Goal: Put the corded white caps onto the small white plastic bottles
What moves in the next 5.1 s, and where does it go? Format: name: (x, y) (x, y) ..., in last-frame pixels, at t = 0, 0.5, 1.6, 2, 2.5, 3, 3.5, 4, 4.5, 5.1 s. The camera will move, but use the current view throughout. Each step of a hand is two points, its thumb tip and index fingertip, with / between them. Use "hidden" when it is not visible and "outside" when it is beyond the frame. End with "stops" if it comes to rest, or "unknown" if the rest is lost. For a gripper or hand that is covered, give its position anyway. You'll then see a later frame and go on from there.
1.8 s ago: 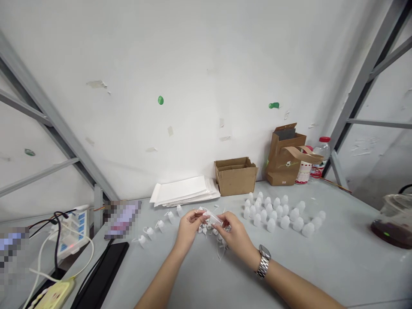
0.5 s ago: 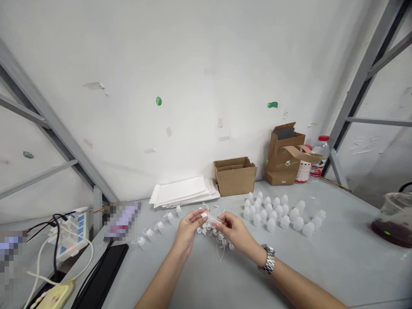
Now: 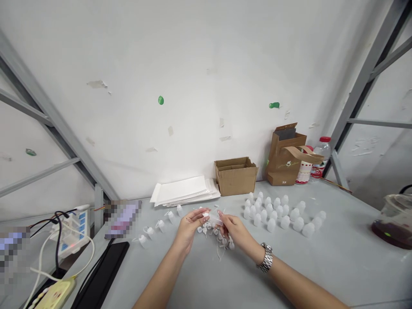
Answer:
left hand: (208, 217)/(207, 209) (208, 216)/(207, 210) (206, 215)/(207, 211) (206, 213)/(206, 211) (210, 219)/(210, 221) (205, 212)/(209, 211) (207, 215)/(210, 212) (206, 214)/(211, 212) (204, 211)/(209, 208) (195, 208)/(196, 200)
right hand: (219, 212)/(219, 231) (219, 212)/(219, 227) (218, 215)/(216, 227) (214, 220)/(216, 222) (220, 214)/(220, 225) (218, 214)/(219, 227) (219, 213)/(219, 231) (218, 214)/(221, 228) (220, 210)/(220, 229) (219, 214)/(219, 229)

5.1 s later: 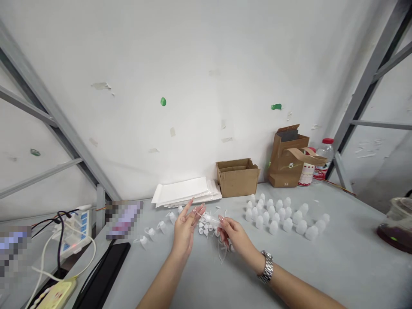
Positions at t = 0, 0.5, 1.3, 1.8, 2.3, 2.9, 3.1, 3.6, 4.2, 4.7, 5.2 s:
small white plastic bottle: (214, 221) (215, 221) (214, 220) (211, 223) (131, 267) (138, 250) stops
white cap with cord: (207, 218) (209, 216) (209, 217) (205, 220) (131, 264) (137, 247) stops
small white plastic bottle: (249, 215) (249, 215) (249, 215) (249, 215) (249, 215) (249, 215) (249, 215) (249, 214) (218, 252) (213, 254) (213, 248)
left hand: (197, 209)/(197, 201) (201, 210)/(203, 209) (204, 213)/(208, 212) (208, 222)/(208, 211) (137, 264)/(125, 257) (141, 251)/(113, 246) (178, 242)/(171, 231) (198, 213)/(198, 209) (200, 219)/(199, 224) (201, 221)/(200, 219) (205, 219)/(205, 217)
right hand: (221, 215)/(221, 231) (222, 217)/(222, 231) (221, 219)/(224, 232) (217, 221)/(215, 237) (207, 239)/(201, 238) (206, 242)/(200, 238) (212, 232)/(209, 225) (248, 207)/(249, 211) (216, 248)/(217, 248) (214, 264)/(212, 255) (213, 257)/(210, 248)

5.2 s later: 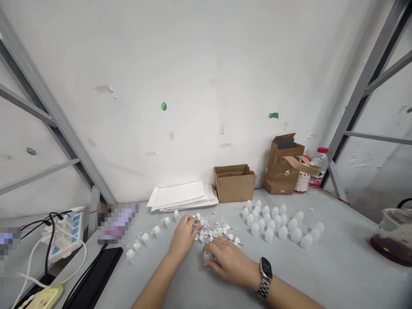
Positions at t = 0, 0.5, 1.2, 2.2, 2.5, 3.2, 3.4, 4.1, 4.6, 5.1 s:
small white plastic bottle: (207, 256) (208, 244) (206, 239) (210, 233) stops
white cap with cord: (196, 223) (196, 219) (198, 218) (206, 227) stops
left hand: (200, 225)/(201, 223) (196, 217)/(198, 216) (197, 220)/(198, 215) (207, 228)/(212, 225) (209, 228)/(213, 227) (207, 227)/(211, 225) (207, 226)/(212, 226) (206, 227)/(213, 227) (205, 226)/(212, 225) (206, 228)/(211, 223)
right hand: (207, 265)/(204, 256) (209, 250)/(203, 232) (206, 247)/(208, 251) (210, 240)/(206, 239) (211, 242)/(207, 236) (208, 240)/(209, 238) (209, 240)/(210, 237) (210, 242)/(210, 237) (210, 235)/(209, 249) (209, 240)/(210, 241)

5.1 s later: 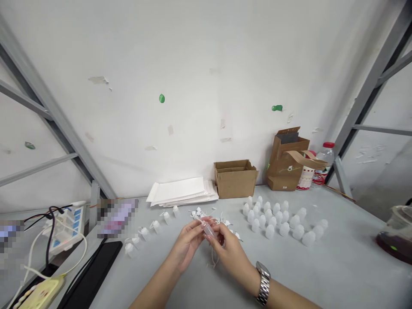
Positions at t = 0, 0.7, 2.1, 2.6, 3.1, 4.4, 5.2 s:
small white plastic bottle: (209, 231) (210, 233) (210, 232) (209, 231) (206, 230) (207, 231) (209, 221)
white cap with cord: (204, 224) (205, 226) (205, 226) (203, 225) (201, 223) (203, 225) (207, 216)
right hand: (208, 235)/(209, 236) (210, 238)/(212, 237) (209, 231)/(210, 235) (206, 233)/(209, 234) (211, 228)/(208, 237) (207, 233)/(205, 237) (213, 224)/(212, 231)

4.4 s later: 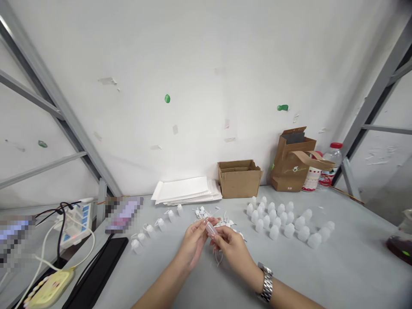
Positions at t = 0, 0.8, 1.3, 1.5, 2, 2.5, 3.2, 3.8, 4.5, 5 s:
small white plastic bottle: (211, 230) (213, 220) (220, 214) (216, 218) (213, 220) (216, 220) (214, 230) (215, 232) (215, 229) (212, 227)
white cap with cord: (207, 224) (211, 215) (218, 209) (215, 213) (211, 216) (214, 215) (208, 224) stops
left hand: (207, 221)/(213, 220) (204, 216)/(210, 213) (200, 225)/(196, 226) (203, 233)/(196, 229) (196, 229)/(196, 228) (196, 216)/(197, 212) (207, 221)/(210, 221) (208, 222)/(211, 222) (207, 221)/(210, 217) (206, 219)/(208, 217)
right hand: (212, 232)/(209, 236) (217, 223)/(216, 230) (223, 216)/(221, 222) (220, 219)/(218, 225) (218, 223)/(215, 227) (217, 224)/(215, 227) (216, 235)/(216, 236) (215, 233)/(215, 236) (213, 228)/(214, 233) (216, 223)/(216, 236)

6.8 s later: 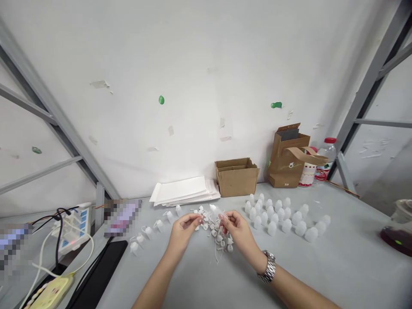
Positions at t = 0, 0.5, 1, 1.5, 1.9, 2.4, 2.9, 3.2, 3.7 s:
small white plastic bottle: (216, 214) (210, 224) (210, 226) (209, 226) (208, 225) (202, 231) (163, 232) stops
white cap with cord: (213, 209) (203, 220) (203, 222) (203, 222) (202, 221) (198, 229) (163, 229) stops
left hand: (202, 218)/(202, 218) (192, 215)/(192, 210) (194, 217)/(194, 211) (197, 217)/(197, 213) (194, 213)/(197, 213) (204, 235)/(200, 224) (168, 233)/(165, 228) (169, 231)/(163, 224) (193, 243)/(195, 233)
right hand: (222, 214)/(222, 220) (213, 227)/(216, 232) (212, 228)/(215, 233) (213, 230)/(215, 236) (212, 228)/(213, 236) (209, 233)/(204, 243) (204, 246)/(197, 239) (203, 252)/(196, 244) (239, 203)/(239, 198)

